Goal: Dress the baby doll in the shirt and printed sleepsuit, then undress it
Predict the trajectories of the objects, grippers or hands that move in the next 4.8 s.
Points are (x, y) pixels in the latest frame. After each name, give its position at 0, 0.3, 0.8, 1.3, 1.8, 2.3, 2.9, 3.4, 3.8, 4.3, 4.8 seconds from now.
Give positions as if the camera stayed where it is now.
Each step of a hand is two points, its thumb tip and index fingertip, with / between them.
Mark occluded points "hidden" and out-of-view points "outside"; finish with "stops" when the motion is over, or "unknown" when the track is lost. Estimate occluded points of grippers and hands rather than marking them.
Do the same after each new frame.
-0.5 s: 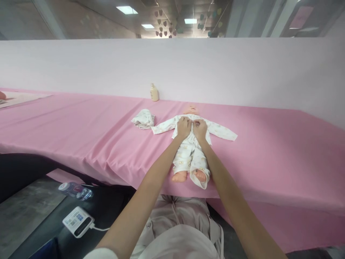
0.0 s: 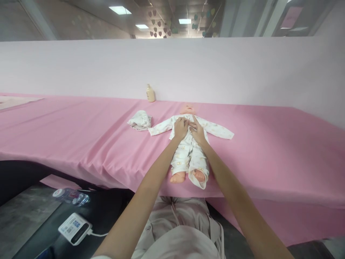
white long-sleeved baby shirt: (189, 124) (187, 124) (186, 125) (185, 125) (184, 124) (185, 125) (190, 124) (193, 124) (208, 134) stops
left hand: (188, 119)/(188, 122) (185, 123)/(188, 122) (188, 128)/(189, 128) (186, 125)/(187, 127) (186, 125)/(187, 127) (185, 127)/(188, 127) (179, 125)/(179, 121) (177, 122)/(175, 116) (187, 135)/(184, 124) (188, 150)/(183, 141) (188, 167)/(188, 144)
right hand: (190, 126)/(189, 118) (191, 126)/(191, 118) (192, 129)/(190, 129) (192, 126)/(191, 126) (189, 127)/(187, 128) (188, 129)/(188, 124) (207, 122)/(208, 116) (213, 123)/(219, 115) (189, 136)/(194, 124) (192, 148)/(195, 137) (196, 160)/(199, 147)

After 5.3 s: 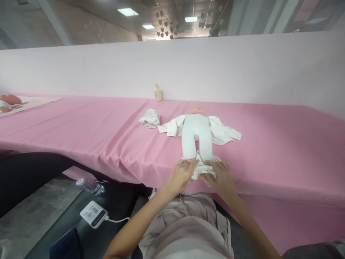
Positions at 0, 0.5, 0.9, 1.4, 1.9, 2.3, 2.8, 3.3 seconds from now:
printed baby pants: (201, 168) (195, 176) (191, 186) (193, 233) (206, 209) (196, 195) (213, 188) (204, 186)
left hand: (193, 172)/(199, 160) (186, 176)/(193, 170) (184, 181)/(190, 181) outside/(192, 226) (180, 216)/(174, 209) (172, 167)/(171, 168) (201, 209)/(201, 182) (199, 186)/(195, 172)
right hand: (204, 172)/(205, 163) (206, 182)/(201, 177) (201, 196)/(196, 196) (226, 249)/(205, 224) unknown

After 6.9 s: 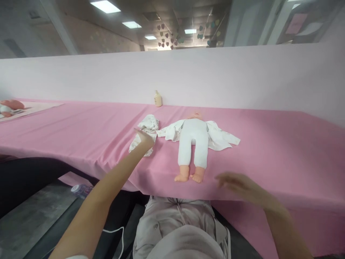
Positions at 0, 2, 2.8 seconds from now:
white long-sleeved baby shirt: (216, 136) (184, 134) (180, 134)
left hand: (160, 137)/(152, 132) (171, 131)/(170, 130) (192, 129)/(192, 124)

